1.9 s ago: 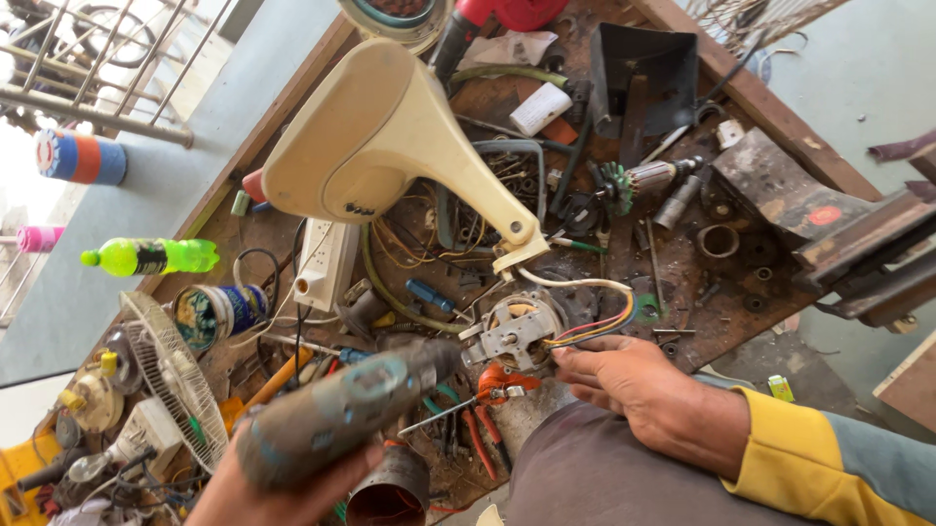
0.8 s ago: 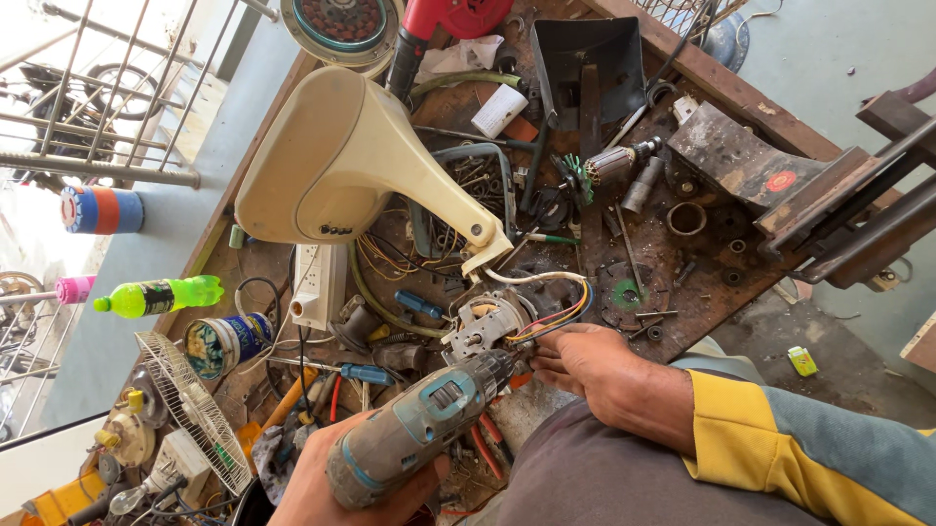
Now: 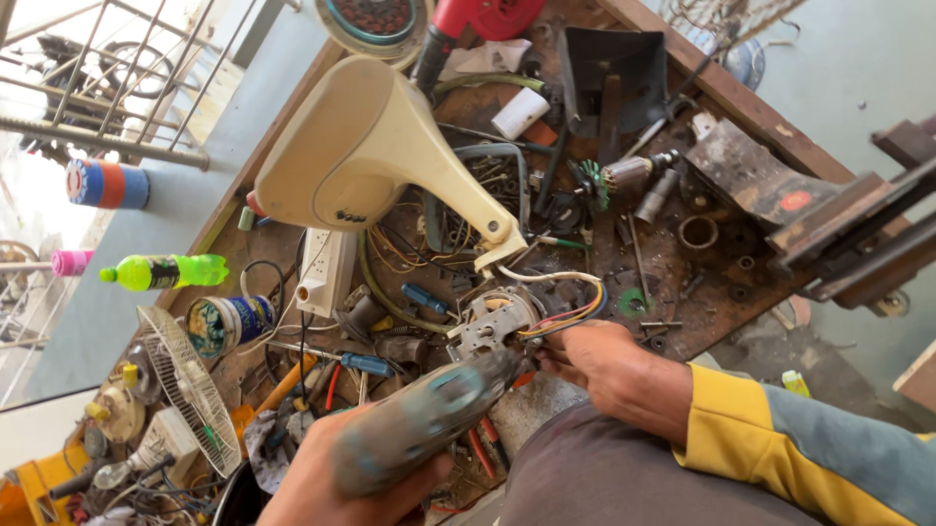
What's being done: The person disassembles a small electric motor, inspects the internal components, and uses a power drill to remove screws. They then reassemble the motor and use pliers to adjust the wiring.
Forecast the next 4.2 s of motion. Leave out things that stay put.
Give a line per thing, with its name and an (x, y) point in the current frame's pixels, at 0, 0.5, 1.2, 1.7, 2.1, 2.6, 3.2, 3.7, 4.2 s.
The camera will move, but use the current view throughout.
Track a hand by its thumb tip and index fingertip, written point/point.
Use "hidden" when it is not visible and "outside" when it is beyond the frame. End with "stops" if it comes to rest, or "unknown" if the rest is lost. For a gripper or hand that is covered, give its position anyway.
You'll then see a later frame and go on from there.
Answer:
teal cordless drill: (431, 412) (381, 340) (404, 334) stops
small electric fan motor: (497, 321) (517, 318) (494, 321) (509, 320) (512, 321) (478, 326) (488, 329) (502, 323) (522, 317)
left hand: (439, 474)/(436, 429) (387, 381)/(358, 344) (489, 325)/(464, 341) (494, 319)/(479, 329) (541, 364)/(496, 283) (495, 366)/(453, 294) (481, 380)/(440, 315) (499, 375)/(450, 307) (531, 374)/(467, 303)
right hand: (548, 334)/(542, 331) (571, 329)/(552, 327) (592, 333)/(581, 335) (609, 332)/(596, 340) (630, 333)/(618, 333) (616, 323)/(603, 325) (569, 287)/(558, 301) (586, 276)/(579, 290) (600, 265)/(591, 279)

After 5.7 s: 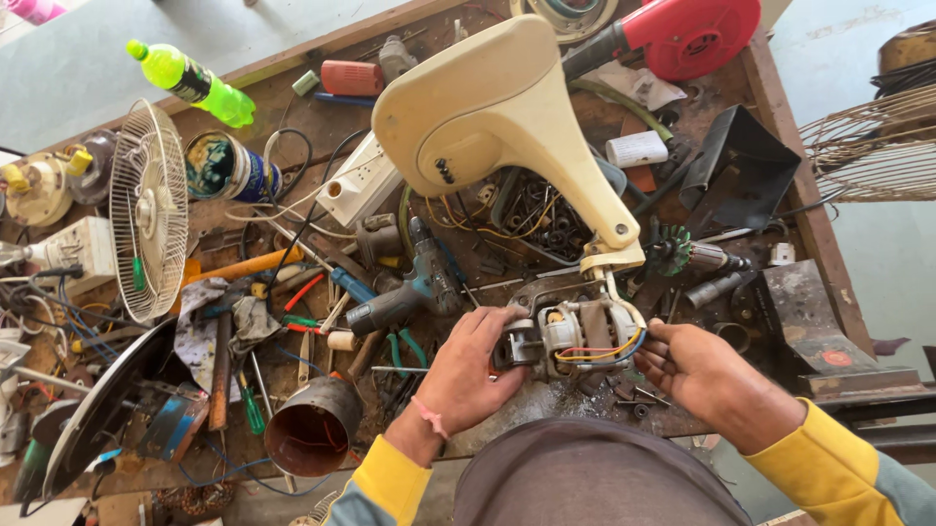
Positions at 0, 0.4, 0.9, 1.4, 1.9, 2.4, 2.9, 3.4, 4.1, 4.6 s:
small electric fan motor: (588, 336) (589, 338) (586, 338) (587, 338) (591, 337) (598, 344) (591, 341) (583, 338) (565, 338) (585, 337)
small gray oscillation gearbox: (522, 345) (516, 340) (516, 335) (516, 329) (560, 323) (643, 308) (727, 303) (678, 323) stops
left hand: (518, 372)/(522, 314) (519, 371)/(524, 313) (521, 368)/(522, 311) (521, 358)/(523, 304) (576, 350)/(560, 285) (689, 343)/(680, 261) (769, 327)/(740, 262) (537, 339)/(526, 340) (519, 342)/(514, 354) (445, 338)/(444, 331)
right hand: (656, 324)/(648, 330) (656, 328)/(650, 335) (657, 329)/(646, 335) (651, 331)/(639, 334) (654, 331)/(647, 339) (651, 330)/(639, 331) (659, 314)/(641, 316) (651, 329)/(654, 336) (658, 339)/(647, 344) (665, 341)/(655, 348)

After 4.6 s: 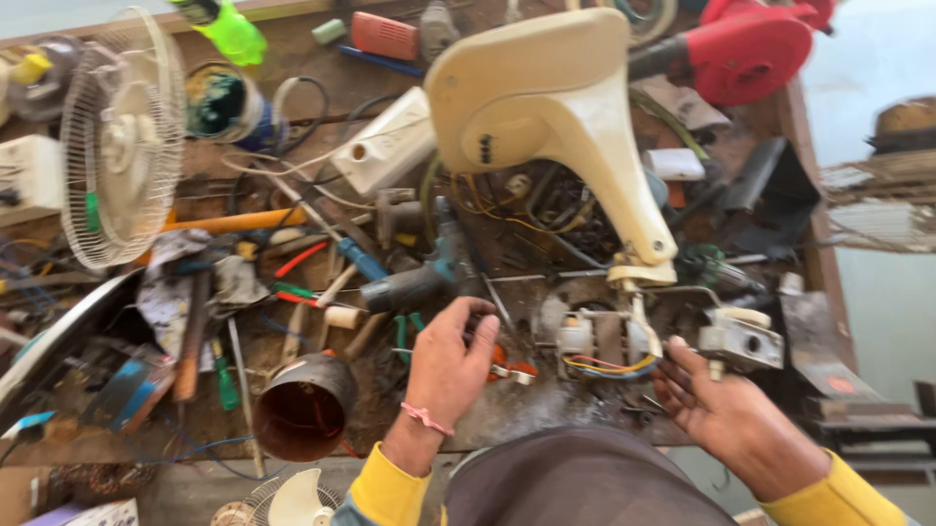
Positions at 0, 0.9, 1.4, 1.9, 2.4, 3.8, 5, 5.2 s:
small electric fan motor: (603, 340) (612, 338) (600, 344) (603, 346) (605, 345) (597, 333) (591, 324) (596, 325)
red-handled pliers: (459, 402) (433, 399) (541, 333) (591, 311) (590, 320) (603, 448) (577, 504) (543, 484)
left hand: (494, 317)/(489, 311) (442, 421)/(426, 416) (519, 378)/(515, 329) (587, 311)/(560, 286) (584, 326)/(558, 308) (615, 473)/(594, 437) (582, 502)/(604, 489) (583, 482)/(581, 474)
right hand: (685, 353)/(672, 359) (679, 345)/(669, 355) (673, 349)/(661, 357) (674, 345)/(661, 352) (677, 345)/(663, 353) (671, 334)/(662, 349) (666, 336)/(682, 332) (668, 330)/(672, 336)

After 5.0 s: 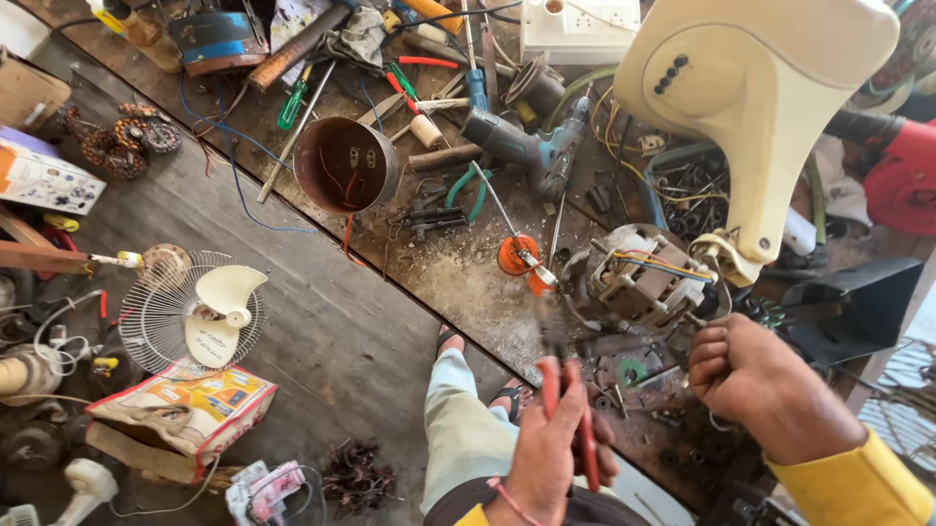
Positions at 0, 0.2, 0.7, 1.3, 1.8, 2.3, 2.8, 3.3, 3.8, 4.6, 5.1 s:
small electric fan motor: (643, 279) (649, 281) (647, 272) (663, 277) (664, 285) (658, 290) (653, 292) (641, 285) (633, 285) (645, 308) (657, 297)
red-handled pliers: (563, 383) (541, 351) (535, 366) (557, 300) (567, 302) (577, 307) (559, 313) (543, 302) (518, 294) (478, 268) (454, 278)
left hand: (570, 383)/(587, 392) (576, 373)/(573, 370) (569, 387)/(567, 387) (561, 335)/(569, 302) (572, 319)/(560, 295) (583, 332)/(556, 336) (579, 327)/(564, 328) (581, 315)/(580, 305) (558, 312)/(549, 301) (507, 255)/(506, 237) (605, 256)/(608, 252)
right hand: (702, 328)/(724, 330) (709, 323)/(715, 327) (709, 311)/(709, 322) (726, 320)/(717, 338) (732, 329)/(719, 340) (724, 331)/(715, 344) (716, 330)/(705, 341) (712, 328)/(695, 337) (697, 326)/(684, 331) (721, 356)/(705, 358) (712, 357)/(706, 367)

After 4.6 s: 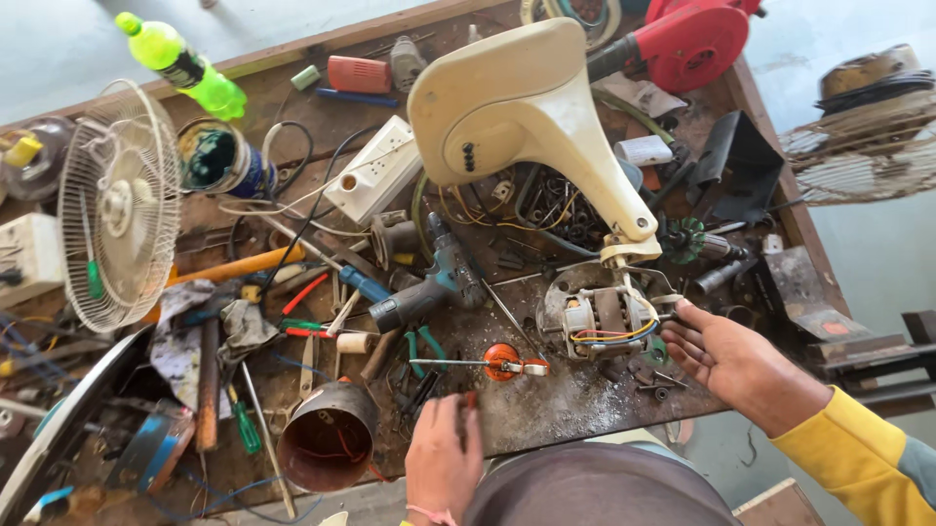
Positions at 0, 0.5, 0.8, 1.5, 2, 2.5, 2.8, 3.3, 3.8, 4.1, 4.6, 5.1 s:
small electric fan motor: (604, 319) (601, 318) (596, 320) (583, 318) (581, 318) (604, 317) (611, 258) (576, 135) (567, 28) (534, 32) (536, 48) (614, 164)
cream plastic fan stand: (510, 111) (510, 111) (510, 111) (510, 111) (510, 111) (519, 110) (509, 114) (464, 91) (424, 102) (433, 122) (456, 130) (492, 111)
red-handled pliers: (469, 402) (458, 428) stops
left hand: (473, 411)/(461, 395) (536, 342)/(536, 333) (541, 342)/(541, 335) (549, 324)/(544, 338) (561, 318)/(550, 315) (630, 360)/(609, 277) (637, 305)/(610, 223) (572, 122)/(554, 103) outside outside/(524, 0) outside/(530, 10) (632, 171)/(592, 133)
right hand: (686, 306)/(678, 317) (682, 310)/(684, 324) (675, 313)/(676, 325) (662, 308)/(654, 325) (670, 306)/(661, 318) (667, 296)/(651, 303) (684, 233)/(667, 241) (652, 70)/(645, 85) outside outside/(628, 1) outside/(612, 13) (722, 131)/(704, 141)

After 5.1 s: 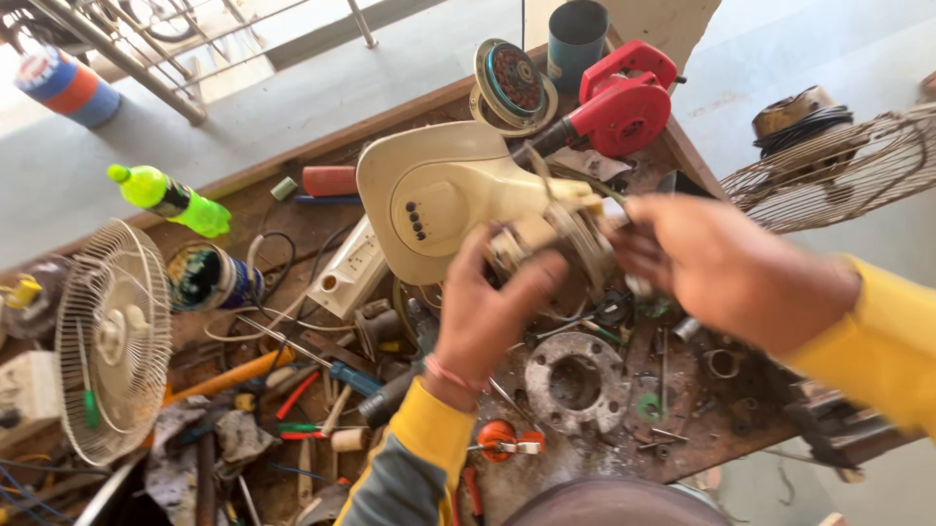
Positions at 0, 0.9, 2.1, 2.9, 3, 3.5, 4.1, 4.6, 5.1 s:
small electric fan motor: (548, 251) (608, 390) (598, 426) (597, 424) (594, 422) (601, 423) (616, 425) (658, 457) (676, 486)
cream plastic fan stand: (442, 197) (435, 210) (436, 219) stops
red-handled pliers: (468, 494) (468, 494) (459, 497) (522, 382) (512, 332) (513, 342) (528, 388) (513, 346) (532, 348)
left hand: (557, 270)/(522, 230) (582, 431)/(543, 343) (460, 475)/(437, 470) (519, 387)/(497, 379) (509, 342)/(496, 331) (509, 350)/(491, 350) (522, 381)/(501, 393) (478, 364)/(476, 375) (495, 351)/(493, 364)
right hand: (642, 206)/(629, 214) (669, 362)/(654, 366) (644, 369)/(626, 383) (647, 367)/(631, 383) (646, 367)/(630, 382) (651, 367)/(635, 384) (659, 361)/(645, 377) (691, 398)/(688, 424) (700, 459)/(706, 443)

